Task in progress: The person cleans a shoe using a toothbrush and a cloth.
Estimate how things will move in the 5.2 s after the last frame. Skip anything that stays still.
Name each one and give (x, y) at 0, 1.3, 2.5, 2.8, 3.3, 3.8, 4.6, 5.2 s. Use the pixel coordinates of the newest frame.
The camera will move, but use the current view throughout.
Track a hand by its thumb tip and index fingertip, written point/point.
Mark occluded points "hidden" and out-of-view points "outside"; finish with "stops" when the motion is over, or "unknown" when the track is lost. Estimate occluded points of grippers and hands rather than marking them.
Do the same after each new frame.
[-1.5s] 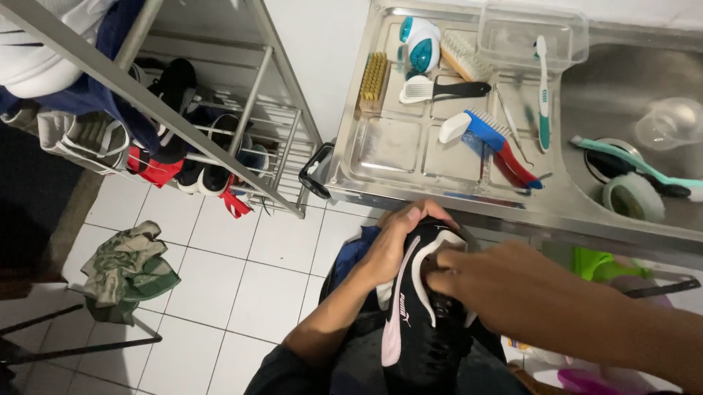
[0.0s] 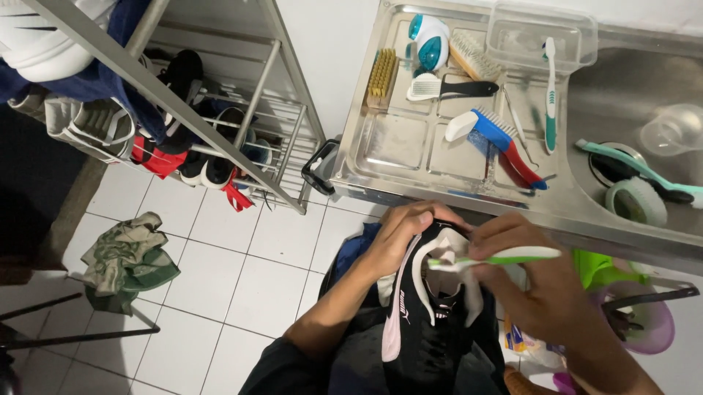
black and pink sneaker: (428, 312) (429, 312) (427, 310) (429, 311) (431, 310) (431, 308) (428, 305) (433, 287)
green and white toothbrush: (494, 259) (530, 241) (526, 232) (549, 219) (549, 199) (532, 216) (575, 258) (628, 42)
left hand: (433, 213)/(466, 229) (429, 221)/(457, 228) (428, 217)/(455, 227) (430, 221)/(459, 229) (434, 218)/(462, 223) (435, 215)/(461, 219) (425, 212)/(453, 224) (425, 206)/(456, 215)
right hand: (475, 265)/(472, 253) (509, 240)/(513, 229) (509, 234)/(511, 227) (538, 224)/(535, 217) (524, 202)/(507, 215) (503, 221)/(507, 213) (585, 235)/(601, 231) (641, 40)/(633, 43)

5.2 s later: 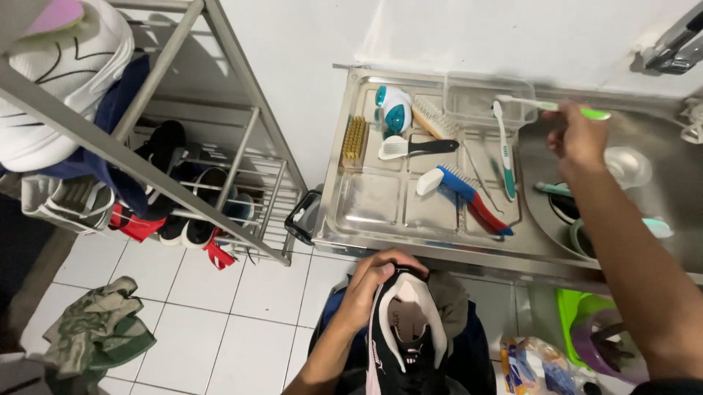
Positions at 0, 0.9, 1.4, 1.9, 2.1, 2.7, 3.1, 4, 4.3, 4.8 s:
black and pink sneaker: (408, 347) (410, 357) (410, 358) (411, 362) (406, 361) (403, 362) (403, 371) stops
green and white toothbrush: (552, 106) (565, 104) (590, 107) (561, 113) (575, 111) (549, 240) (499, 312) (464, 319) (485, 307) (473, 282)
left hand: (393, 266)/(423, 271) (401, 273)/(428, 281) (401, 278)/(429, 284) (403, 279)/(432, 283) (401, 277)/(427, 282) (395, 271)/(423, 278) (396, 276)/(426, 282) (396, 278)/(426, 287) stops
right hand: (561, 104)/(557, 107) (571, 96)/(564, 101) (598, 106)/(599, 112) (561, 114)/(564, 114) (572, 104)/(562, 121) (624, 217)/(616, 230) (481, 311)/(480, 304) (450, 327)/(436, 314) (486, 317)/(465, 299) (471, 287)/(453, 286)

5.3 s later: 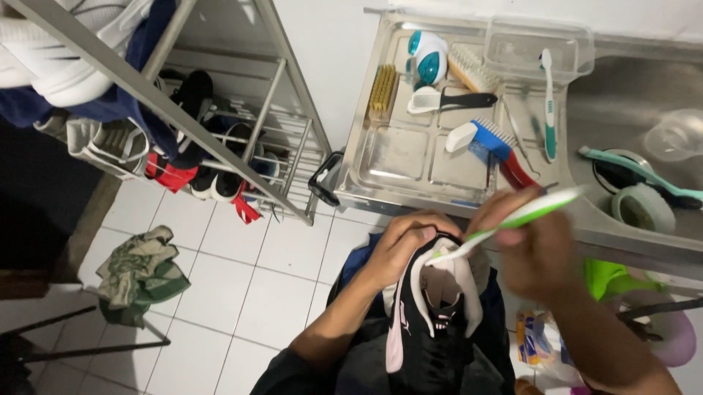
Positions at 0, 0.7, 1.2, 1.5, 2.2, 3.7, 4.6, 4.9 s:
black and pink sneaker: (433, 317) (434, 319) (432, 318) (429, 314) (428, 321) (432, 329) (404, 313) (405, 307)
green and white toothbrush: (504, 224) (507, 255) (526, 239) (546, 243) (537, 245) (469, 217) (512, 276) (511, 269)
left hand: (433, 232)/(461, 238) (437, 230)/(465, 234) (433, 228)/(461, 239) (427, 227)/(456, 238) (423, 231)/(453, 242) (436, 240)/(463, 246) (385, 225)/(413, 226) (389, 225)/(416, 226)
right hand: (506, 228)/(482, 226) (478, 252)/(481, 248) (518, 227)/(511, 245) (531, 232)/(531, 249) (543, 243)/(527, 242) (464, 208)/(455, 222) (572, 321)/(524, 286) (557, 299)/(531, 295)

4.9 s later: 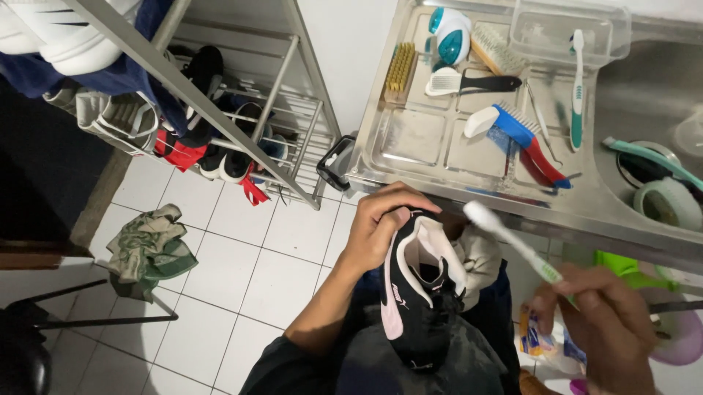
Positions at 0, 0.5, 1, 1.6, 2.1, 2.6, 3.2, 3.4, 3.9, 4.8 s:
black and pink sneaker: (421, 294) (427, 305) (427, 305) (428, 307) (425, 307) (428, 307) (430, 308) (427, 308) (430, 307) (405, 296)
green and white toothbrush: (535, 260) (523, 282) (496, 282) (498, 286) (509, 290) (496, 282) (500, 286) (512, 289) (511, 280) (551, 300)
left hand: (407, 209)/(436, 211) (415, 225)/(446, 221) (422, 226)/(451, 223) (422, 228)/(453, 228) (416, 227)/(444, 229) (422, 229)/(450, 231) (424, 228)/(452, 230) (417, 231)/(448, 230) (424, 232)/(456, 232) (380, 231)/(430, 222)
right hand: (584, 293)/(555, 288) (532, 293)/(537, 285) (504, 289)/(511, 291) (504, 291)/(513, 297) (518, 296)/(522, 297) (504, 289)/(506, 291) (507, 292)/(512, 291) (520, 295)/(524, 295) (518, 284)/(520, 290) (554, 299)/(557, 290)

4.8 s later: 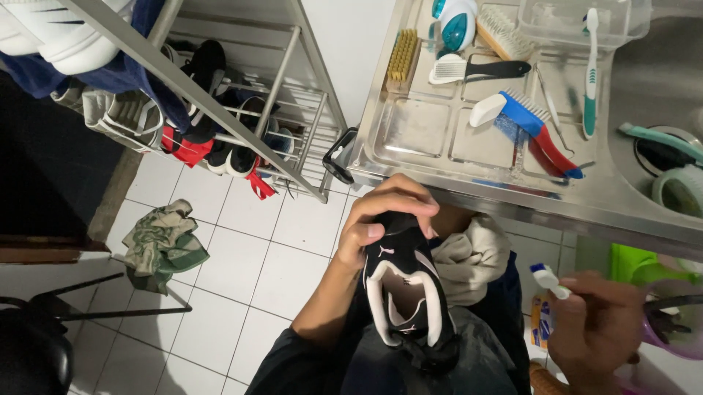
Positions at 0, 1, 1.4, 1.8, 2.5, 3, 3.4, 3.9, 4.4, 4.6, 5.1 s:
black and pink sneaker: (408, 292) (425, 290) (434, 301) (434, 301) (436, 303) stops
green and white toothbrush: (562, 293) (518, 285) (498, 276) (503, 282) (509, 285) (514, 288) (506, 278) stops
left hand: (381, 225)/(433, 215) (424, 205)/(457, 197) (440, 219)/(472, 216) (431, 222)/(468, 217) (434, 223)/(468, 222) (437, 224)/(470, 221) (440, 222)/(473, 220) stops
right hand: (566, 292)/(569, 283) (528, 285)/(531, 287) (506, 276)/(513, 280) (508, 280)/(517, 281) (515, 284)/(522, 284) (523, 290)/(529, 288) (512, 278)/(518, 280) (512, 282)/(519, 285) (509, 283)/(512, 286) stops

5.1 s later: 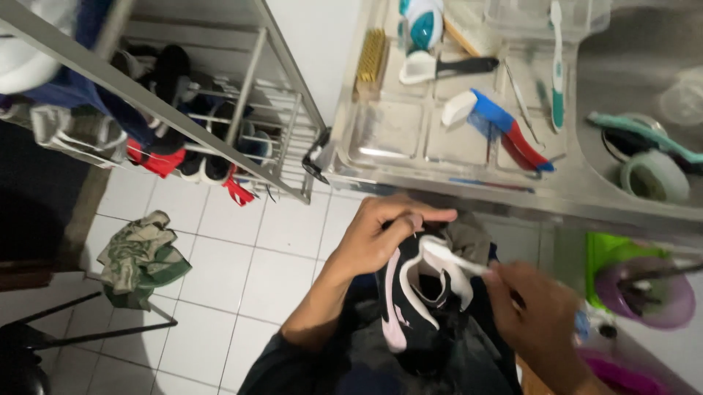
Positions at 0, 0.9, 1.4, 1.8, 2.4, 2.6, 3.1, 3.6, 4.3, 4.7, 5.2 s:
black and pink sneaker: (423, 298) (422, 295) (418, 293) (417, 288) (418, 270) (419, 271) (419, 286) (413, 286) (419, 291) (416, 292) (419, 296)
green and white toothbrush: (483, 270) (516, 256) (519, 258) (631, 184) (619, 8) (646, 0) (635, 20) (634, 22) outside (595, 144) (515, 220)
left hand: (418, 214)/(448, 212) (416, 202)/(454, 204) (412, 197)/(448, 200) (404, 189)/(439, 198) (406, 182)/(439, 194) (410, 183)/(443, 194) (409, 195)/(441, 205) (407, 202)/(440, 203) (417, 205)/(450, 211) (406, 208)/(441, 213) (426, 209)/(450, 219)
right hand: (490, 276)/(493, 275) (522, 260)/(515, 265) (528, 263)/(526, 259) (611, 170)/(625, 162) (635, 24)/(626, 27) outside/(656, 12) (659, 8)/(654, 33) (652, 29)/(630, 36) outside (602, 151)/(600, 155) (531, 214)/(519, 216)

